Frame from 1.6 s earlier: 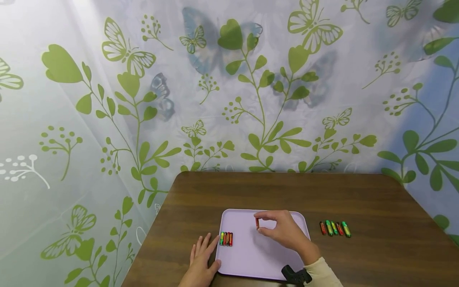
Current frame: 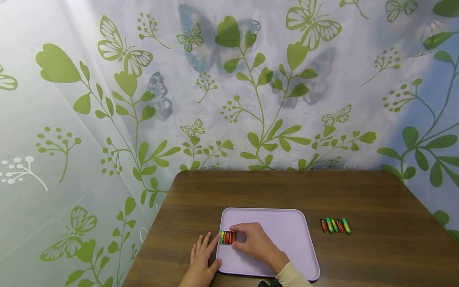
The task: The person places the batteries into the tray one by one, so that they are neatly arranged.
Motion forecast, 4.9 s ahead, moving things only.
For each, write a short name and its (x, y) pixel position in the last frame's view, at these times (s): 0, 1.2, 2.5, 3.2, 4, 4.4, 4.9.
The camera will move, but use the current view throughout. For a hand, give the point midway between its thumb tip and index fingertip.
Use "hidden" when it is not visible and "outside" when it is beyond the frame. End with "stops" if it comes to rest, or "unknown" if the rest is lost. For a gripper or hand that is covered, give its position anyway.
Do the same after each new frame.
green and yellow battery: (346, 226) (346, 226) (346, 226) (347, 227) (319, 220) (296, 221) (272, 225)
right hand: (235, 239) (290, 227) (348, 225) (349, 229) (320, 221) (298, 221) (272, 225)

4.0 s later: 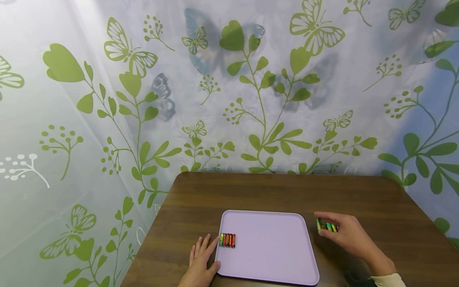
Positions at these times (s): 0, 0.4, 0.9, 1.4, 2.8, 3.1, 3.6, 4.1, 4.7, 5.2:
green and yellow battery: (319, 224) (296, 224) (272, 227) (247, 231) (237, 240) stops
right hand: (320, 225) (298, 224) (272, 228) (249, 233) (241, 236) (247, 233) (265, 228) (288, 224) (324, 225) (343, 228)

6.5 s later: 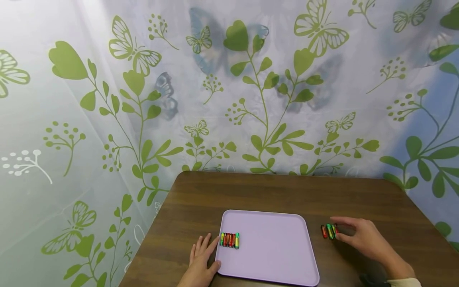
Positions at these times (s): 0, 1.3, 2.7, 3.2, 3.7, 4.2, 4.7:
red and black battery: (336, 230) (261, 231) (241, 239) stops
right hand: (336, 230) (262, 233) (242, 239) (254, 233) (280, 224) (306, 225) (333, 228)

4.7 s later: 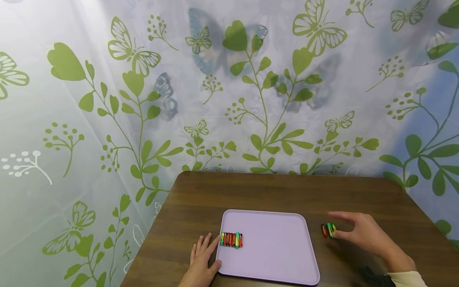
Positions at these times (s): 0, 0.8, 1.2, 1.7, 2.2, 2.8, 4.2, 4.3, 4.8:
green and yellow battery: (334, 228) (334, 228) (335, 230) (329, 228) (308, 227) (274, 226) (244, 240) stops
right hand: (333, 227) (335, 231) (337, 233) (332, 230) (310, 228) (276, 227) (245, 241) (247, 241) (260, 236)

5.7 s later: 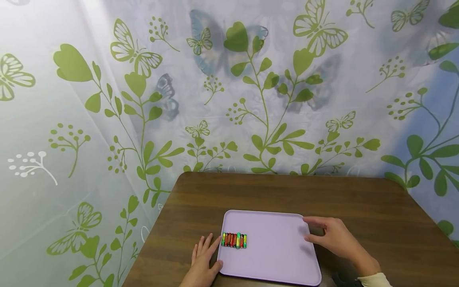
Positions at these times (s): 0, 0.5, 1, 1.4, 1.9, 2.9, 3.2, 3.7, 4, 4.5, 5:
green and yellow battery: (332, 230) (332, 230) (332, 230) (332, 230) (331, 229) (291, 226) (277, 228) (262, 232) (254, 236) (248, 239) (248, 239)
right hand: (307, 230) (334, 231) (337, 232) (333, 231) (333, 229) (293, 227) (280, 229) (263, 233) (256, 237) (249, 241) (249, 241)

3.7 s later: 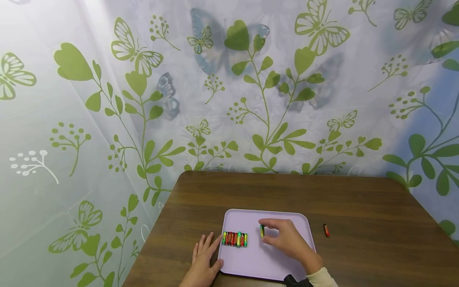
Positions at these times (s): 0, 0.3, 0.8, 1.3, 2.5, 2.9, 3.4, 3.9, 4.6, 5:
green and yellow battery: (263, 231) (254, 235) (248, 238) stops
red and black battery: (326, 230) (326, 230) (326, 230) (326, 230) (326, 230) (326, 230) (326, 230) (326, 229) (320, 225) (301, 222)
right hand: (264, 232) (256, 237) (250, 240) (250, 241) (298, 225) (317, 227) (330, 230) (328, 230) (320, 226) (303, 223)

